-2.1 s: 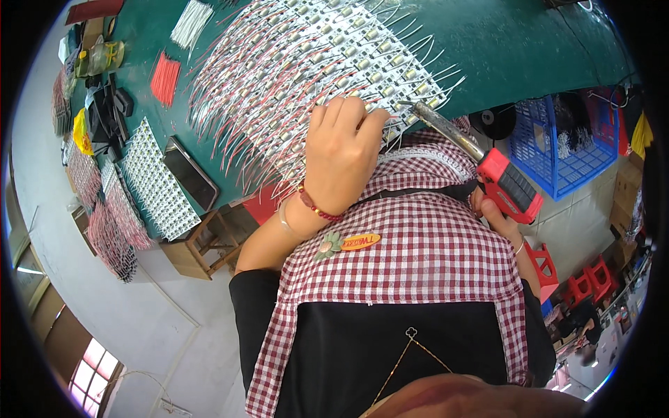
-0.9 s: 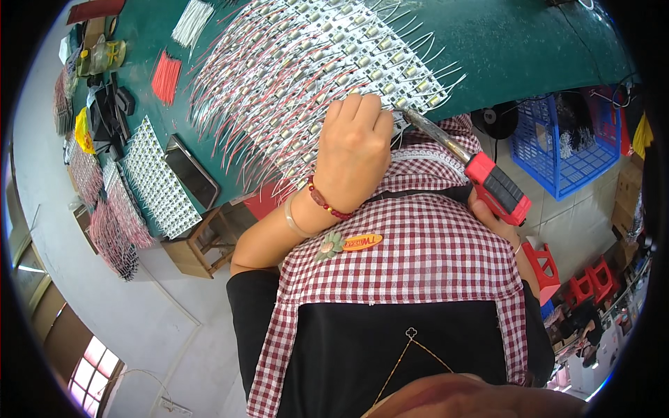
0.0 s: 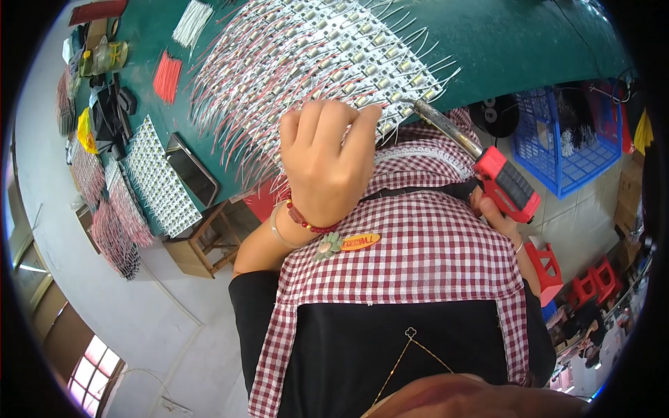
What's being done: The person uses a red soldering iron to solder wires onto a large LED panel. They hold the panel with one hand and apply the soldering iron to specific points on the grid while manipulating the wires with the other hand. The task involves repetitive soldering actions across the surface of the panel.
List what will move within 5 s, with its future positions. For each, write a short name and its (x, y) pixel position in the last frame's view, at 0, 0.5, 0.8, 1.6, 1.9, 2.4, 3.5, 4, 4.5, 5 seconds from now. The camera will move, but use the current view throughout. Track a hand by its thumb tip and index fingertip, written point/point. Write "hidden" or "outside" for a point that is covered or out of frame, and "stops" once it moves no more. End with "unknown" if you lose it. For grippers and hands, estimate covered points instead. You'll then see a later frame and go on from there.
red soldering gun: (501, 179) (500, 188) (494, 184) (498, 185) (499, 185) (498, 185) (501, 187) (544, 144) (571, 39) (590, 77)
left hand: (365, 125)/(374, 113) (378, 129)/(390, 119) (381, 127)/(392, 118) (382, 135)/(396, 120) (375, 136)/(390, 122) (379, 132)/(389, 121) (385, 132)/(396, 121) (340, 161)/(349, 142) outside outside
right hand: (477, 200)/(474, 192) (475, 210)/(476, 201) (473, 208)/(473, 197) (474, 207)/(475, 196) (476, 208)/(475, 200) (473, 209)/(473, 200) (477, 208)/(476, 199) (531, 169)/(511, 134) (571, 65)/(533, 28) (582, 87)/(561, 59)

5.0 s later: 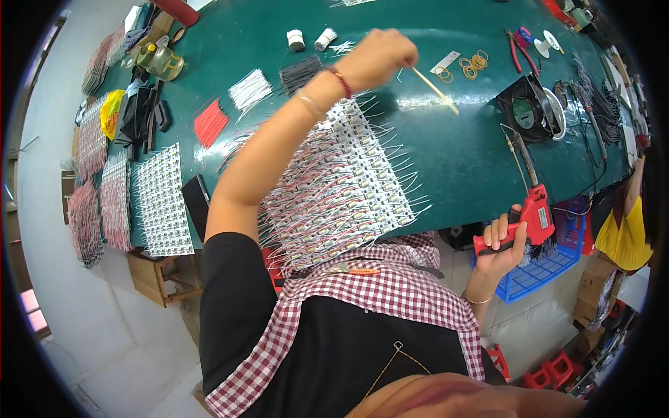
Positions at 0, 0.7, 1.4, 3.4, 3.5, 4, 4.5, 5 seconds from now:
red soldering gun: (535, 214) (527, 199) (527, 200) (472, 167) stops
thin wooden stick: (431, 86) (301, 66) (347, 71) (377, 104) stops
left hand: (400, 62)/(403, 63) (289, 61)/(293, 61) (332, 60)/(334, 59) (347, 84)/(345, 86) (349, 84)/(349, 79) (345, 88)/(346, 74) (345, 82)/(348, 70) (316, 101)/(317, 98)
right hand: (526, 222)/(516, 203) (517, 211)/(503, 192) (518, 212)/(506, 193) (468, 183)/(452, 168) stops

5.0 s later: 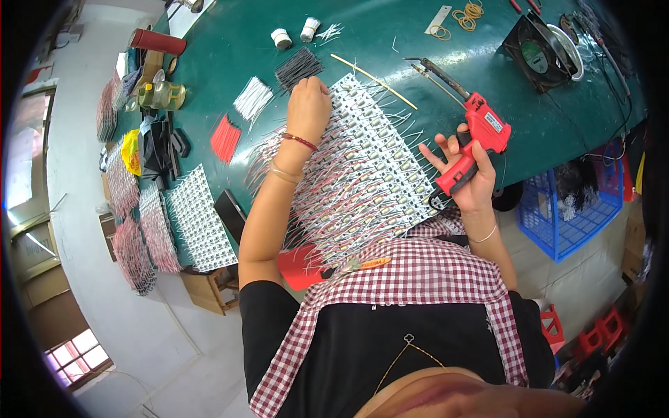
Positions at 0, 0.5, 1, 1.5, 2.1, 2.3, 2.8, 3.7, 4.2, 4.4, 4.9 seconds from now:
left hand: (320, 92)/(320, 89) (353, 87)/(351, 84) (352, 81)/(349, 81) (347, 80)/(341, 80) (353, 87)/(346, 86) (353, 84)/(346, 84) (355, 83)/(353, 82) (352, 87)/(346, 81) (356, 81)/(353, 80) (354, 82)/(352, 80) (342, 82)/(338, 82)

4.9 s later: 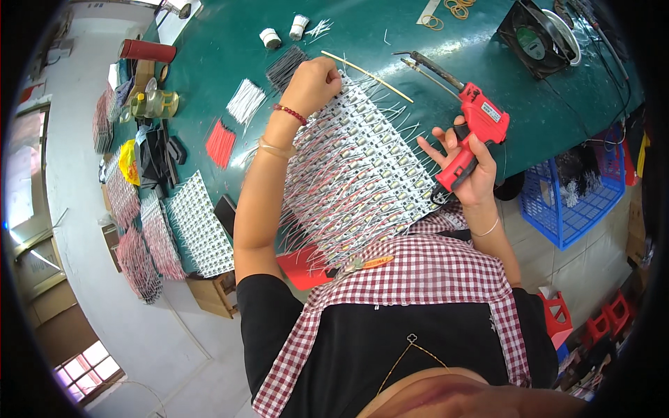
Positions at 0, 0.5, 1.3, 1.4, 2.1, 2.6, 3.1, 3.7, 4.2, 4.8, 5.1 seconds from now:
left hand: (337, 78)/(332, 78) (338, 76)/(332, 76) (345, 73)/(336, 73) (340, 74)/(332, 74) (322, 92)/(315, 98) (326, 93)/(318, 93) (354, 80)/(345, 80) (319, 107)/(312, 109) (366, 94)/(358, 94) (354, 85)/(349, 87) (327, 110)/(321, 116)

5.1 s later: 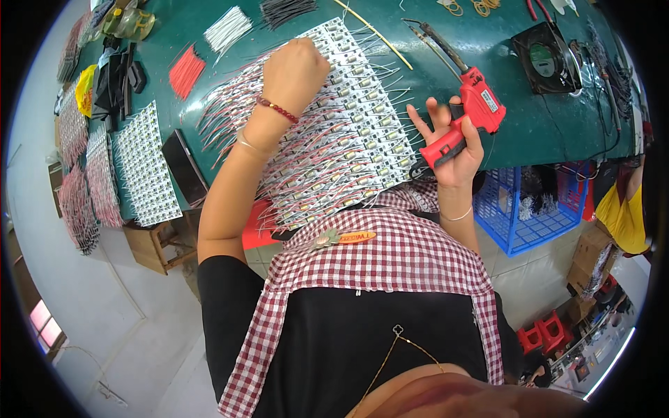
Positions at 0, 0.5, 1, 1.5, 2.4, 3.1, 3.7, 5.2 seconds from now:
left hand: (316, 53)/(307, 58) (354, 41)/(347, 41) (306, 61)/(298, 62) (366, 58)/(357, 59) (373, 67)/(364, 66) (351, 78)/(343, 78) (330, 95)/(322, 96) (356, 119)/(352, 123)

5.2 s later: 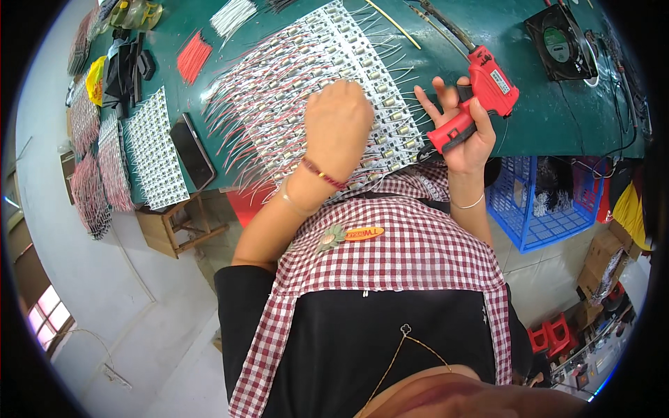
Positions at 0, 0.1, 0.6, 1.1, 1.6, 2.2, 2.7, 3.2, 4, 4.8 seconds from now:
left hand: (361, 99)/(357, 103) (345, 111)/(340, 115) (405, 95)/(398, 85) (400, 88)/(388, 87) (398, 111)/(391, 101) (381, 104)/(373, 106) (401, 118)/(394, 113) (357, 126)/(352, 128) (404, 131)/(396, 128) (407, 155)/(404, 142)

